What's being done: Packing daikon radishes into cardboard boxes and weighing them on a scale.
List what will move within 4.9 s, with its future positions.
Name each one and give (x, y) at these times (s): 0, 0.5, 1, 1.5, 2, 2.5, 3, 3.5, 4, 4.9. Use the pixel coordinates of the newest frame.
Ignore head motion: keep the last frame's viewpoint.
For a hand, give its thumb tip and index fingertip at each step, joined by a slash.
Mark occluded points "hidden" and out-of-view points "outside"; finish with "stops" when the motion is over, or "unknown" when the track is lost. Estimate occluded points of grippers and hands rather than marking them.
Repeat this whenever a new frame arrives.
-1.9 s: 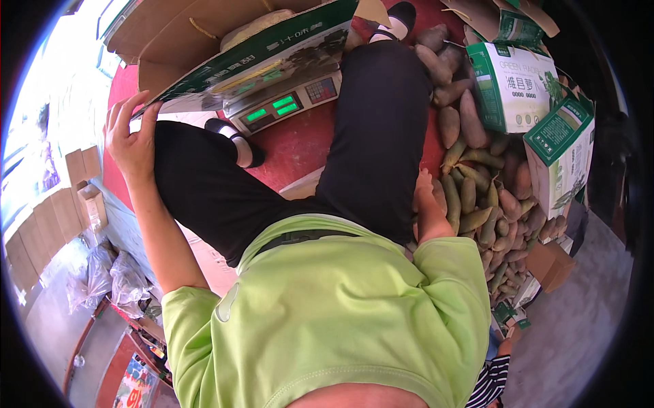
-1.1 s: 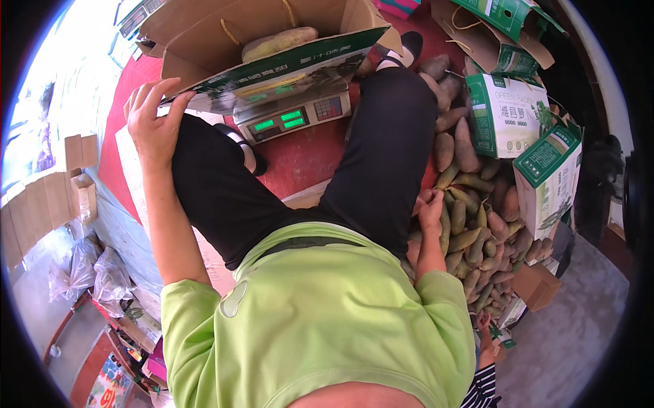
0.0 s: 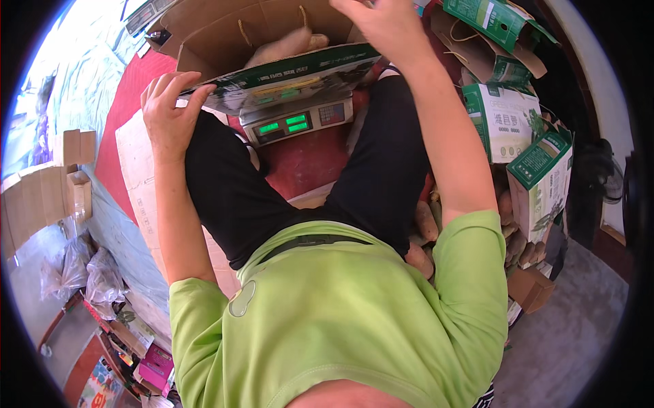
green and white cardboard box: (281, 59) (287, 61) (287, 58) (283, 30) (257, 18) (223, 29) (117, 84) (134, 209) (151, 222) (143, 222)
green and white cardboard box: (541, 184) (541, 184) (541, 184) (541, 184) (541, 184) (541, 184) (541, 184) (541, 184) (541, 184) (553, 188)
left hand: (206, 85)/(195, 74) (206, 88)/(191, 78) (208, 91)/(191, 80) (211, 95)/(196, 83) (211, 92)/(213, 82) (200, 89)/(200, 89) (135, 151)/(134, 152) (133, 268)/(134, 268) (127, 252)/(125, 245) (272, 92)/(279, 81)
right hand: outside (439, 44)/(440, 38) outside (390, 3)/outside outside outside outside (136, 159)/(138, 154) (142, 132)/(143, 127) (520, 171)/(531, 168)

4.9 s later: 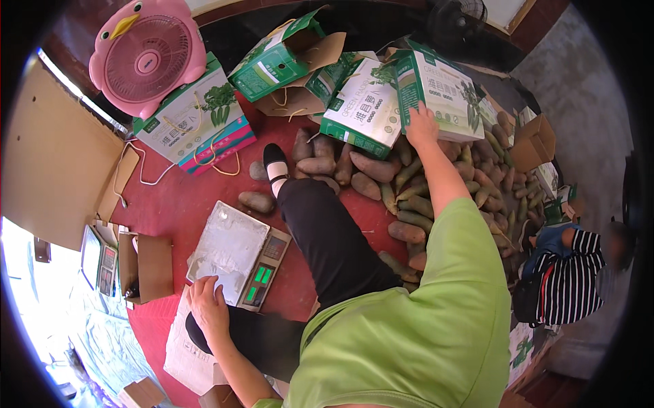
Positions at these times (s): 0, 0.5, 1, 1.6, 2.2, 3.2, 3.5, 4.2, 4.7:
green and white cardboard box: (441, 94) (438, 100) (458, 132) (431, 192) (447, 181) (173, 128) (177, 263) (198, 248) (211, 247)
left hand: (219, 289)/(215, 280) (219, 287)/(216, 279) (221, 289)/(217, 281) (222, 289)/(218, 280) (226, 287)/(222, 279) (222, 293)/(218, 286) (219, 296)/(209, 286) (200, 317)/(191, 315) (184, 313)/(175, 308)
right hand: (410, 124)/(412, 110) (423, 173)/(426, 151) (393, 224)/(396, 219) (389, 202)/(393, 181) (464, 166)/(463, 162) (248, 132)/(242, 120) (210, 246)/(205, 247) (206, 281)/(209, 279) (304, 172)/(302, 161)

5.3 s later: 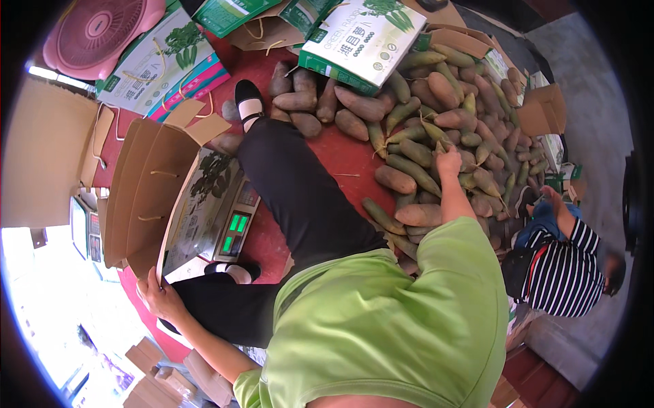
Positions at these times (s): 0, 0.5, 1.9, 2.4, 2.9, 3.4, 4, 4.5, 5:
green and white cardboard box: (179, 199) (165, 197) (156, 208) (162, 202) (165, 202) (174, 201) (165, 200) (160, 206) (157, 210)
green radish: (436, 134) (433, 132) (68, 266) hidden hidden hidden hidden hidden hidden
long green radish: hidden hidden hidden (432, 152) (432, 152) (432, 152) (430, 145) (393, 142) (203, 100)
right hand: (439, 152)/(449, 147) (436, 140)/(441, 137) (124, 123)/(132, 137) (161, 199)/(163, 188) (286, 82)/(283, 79) (407, 170)/(406, 170) (428, 170)/(445, 154) (403, 165)/(407, 147) (274, 95)/(250, 62)

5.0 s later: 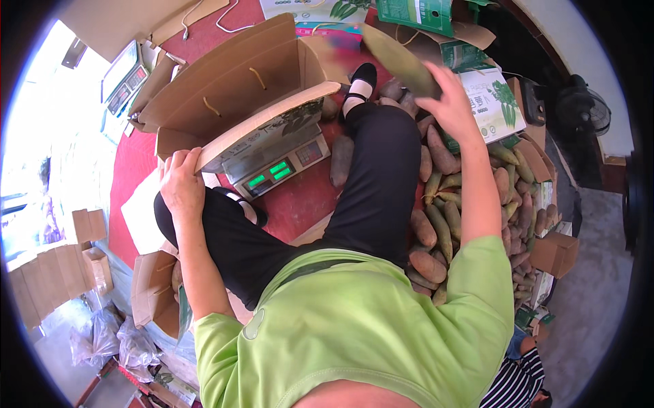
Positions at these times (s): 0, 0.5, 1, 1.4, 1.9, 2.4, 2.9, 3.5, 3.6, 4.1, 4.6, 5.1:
long green radish: (401, 61) (267, 97) hidden hidden hidden hidden hidden hidden hidden hidden hidden hidden
pinkish brown radish: (423, 228) (423, 228) (423, 228) (419, 226) (419, 222) (436, 143) (287, 48) (242, 111) hidden hidden hidden hidden
pinkish brown radish: (427, 266) (427, 266) (427, 266) (427, 266) (427, 266) (427, 266) (427, 266) (427, 266) (427, 266) (427, 266) (434, 270) (428, 253)
right hand: (421, 100)/(424, 64) (298, 83)/(286, 60) (433, 154)/(437, 146) (421, 232)/(434, 224) (417, 235)/(434, 223) (446, 153)/(455, 145) (309, 46)/(320, 24) (248, 86)/(243, 72) (297, 63)/(292, 49) (423, 184)/(424, 180) (408, 265)/(414, 250) (425, 237)/(437, 224)

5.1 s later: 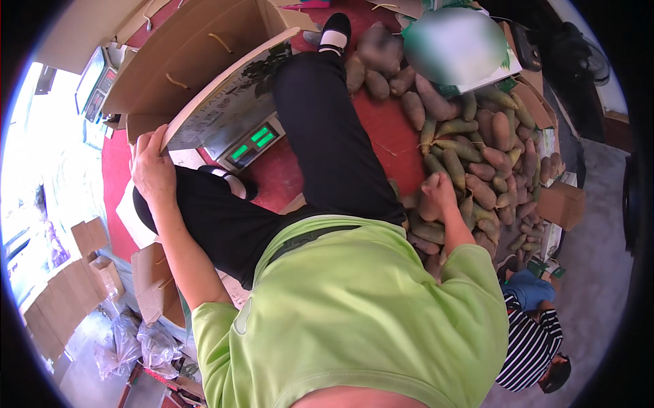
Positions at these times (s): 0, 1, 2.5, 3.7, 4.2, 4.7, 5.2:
pinkish brown radish: (429, 204) (226, 24) (258, 35) stops
long green radish: (435, 168) hidden (435, 179) (408, 51) (219, 36) (205, 76) (205, 76)
right hand: (425, 188)/(436, 172) (212, 35)/(209, 2) (438, 179)/(431, 185) (427, 59)/(443, 52) outside (386, 125)/(389, 121) (439, 187)/(451, 180)

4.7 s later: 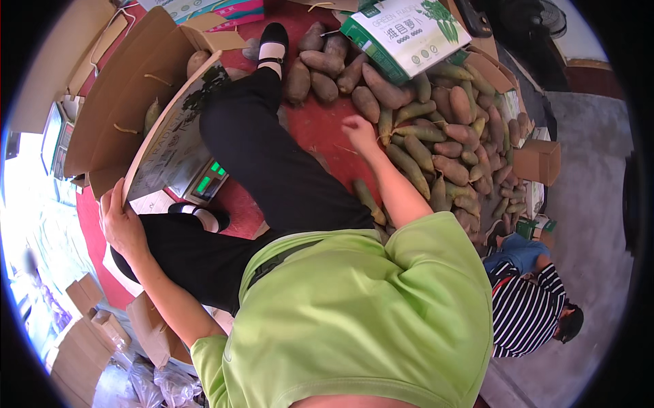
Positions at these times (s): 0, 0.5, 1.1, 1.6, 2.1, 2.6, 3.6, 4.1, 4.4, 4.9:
green and white cardboard box: (153, 112) (150, 115) (149, 122) (147, 124) (146, 134) (152, 139) (144, 135) (150, 123) (147, 129) (148, 132)
long green radish: (409, 169) (402, 158) (399, 164) (394, 157) (228, 45) hidden hidden hidden hidden hidden
left hand: (120, 203)/(120, 179) (114, 210)/(115, 185) (123, 205)/(121, 181) (126, 200)/(123, 180) (127, 200)/(124, 180) (126, 198)/(123, 180) (112, 202)/(98, 190) (108, 191)/(87, 187) (117, 193)/(104, 182) (129, 196)/(122, 182)
right hand: (342, 127)/(344, 122) (409, 175)/(420, 165) (403, 189)/(415, 182) (405, 174)/(414, 165) (333, 45)/(328, 9) (200, 59)/(187, 30) (348, 189)/(349, 185) (384, 179)/(382, 165) (396, 186)/(391, 174) (382, 171)/(387, 153)

